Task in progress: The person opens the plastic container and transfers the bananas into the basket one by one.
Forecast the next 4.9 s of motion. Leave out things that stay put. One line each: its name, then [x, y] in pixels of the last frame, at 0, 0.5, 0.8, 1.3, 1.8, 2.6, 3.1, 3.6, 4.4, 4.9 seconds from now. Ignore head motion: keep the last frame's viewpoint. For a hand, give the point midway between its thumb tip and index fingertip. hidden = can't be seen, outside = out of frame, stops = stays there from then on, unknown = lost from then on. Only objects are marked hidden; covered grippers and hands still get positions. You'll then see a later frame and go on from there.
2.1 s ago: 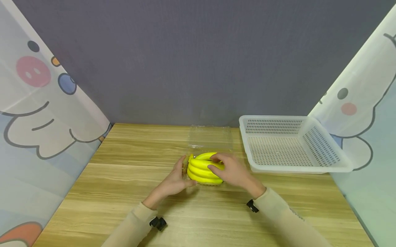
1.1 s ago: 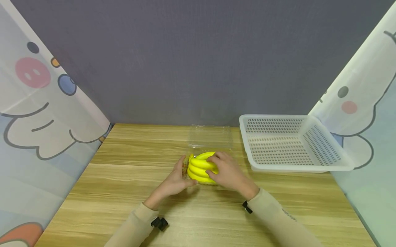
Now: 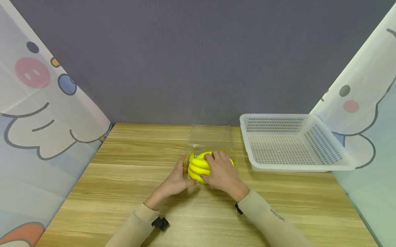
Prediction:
bunch of three yellow bananas: [207, 170] [207, 169] [207, 169] [207, 167] [208, 166] [207, 164] [209, 161] [213, 156] [223, 151] [231, 149]
right hand: [203, 170] [202, 171] [203, 169] [204, 166] [206, 164] [206, 160] [210, 156] [215, 152] [227, 147] [234, 145]

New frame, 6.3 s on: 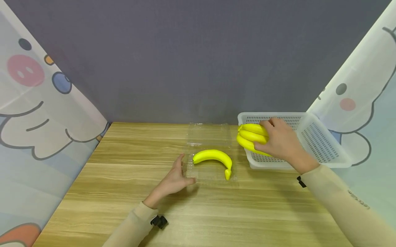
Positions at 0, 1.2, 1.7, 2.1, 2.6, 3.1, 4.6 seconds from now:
bunch of three yellow bananas: [257, 139] [280, 136] [288, 137] [293, 139] [298, 143] [301, 146] [302, 147]
right hand: [262, 135] [286, 131] [293, 131] [300, 133] [305, 137] [307, 141] [303, 132]

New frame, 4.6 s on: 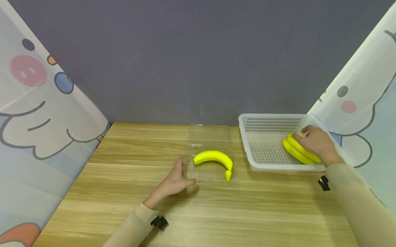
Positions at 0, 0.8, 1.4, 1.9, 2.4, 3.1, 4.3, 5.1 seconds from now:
right hand: [303, 134] [284, 130] [272, 136] [259, 138] [248, 139] [236, 146] [217, 153] [210, 155]

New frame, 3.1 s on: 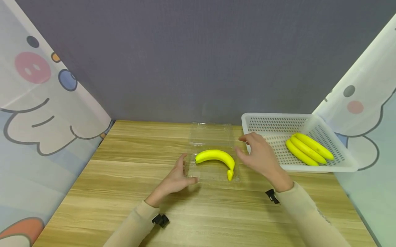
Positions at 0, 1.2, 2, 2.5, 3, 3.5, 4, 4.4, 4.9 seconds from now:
right hand: [239, 146] [219, 152] [212, 154] [212, 156] [209, 159] [204, 165] [203, 163] stops

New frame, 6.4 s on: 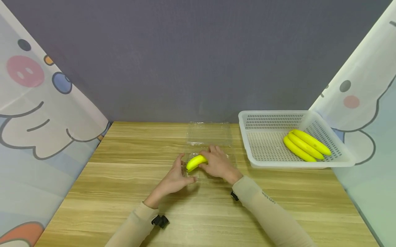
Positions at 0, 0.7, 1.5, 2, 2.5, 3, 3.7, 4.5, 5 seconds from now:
single curved yellow banana: [209, 158] [209, 157] [210, 151] [212, 145] [217, 141] [221, 136] [235, 129] [251, 126] [261, 124]
right hand: [198, 163] [199, 159] [200, 153] [203, 147] [208, 143] [213, 138] [227, 131] [244, 126] [255, 124]

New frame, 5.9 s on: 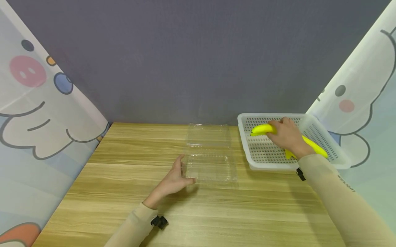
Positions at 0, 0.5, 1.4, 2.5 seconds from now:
single curved yellow banana: [275, 129] [279, 132] [279, 139] [275, 143]
right hand: [271, 128] [276, 132] [278, 139] [274, 134]

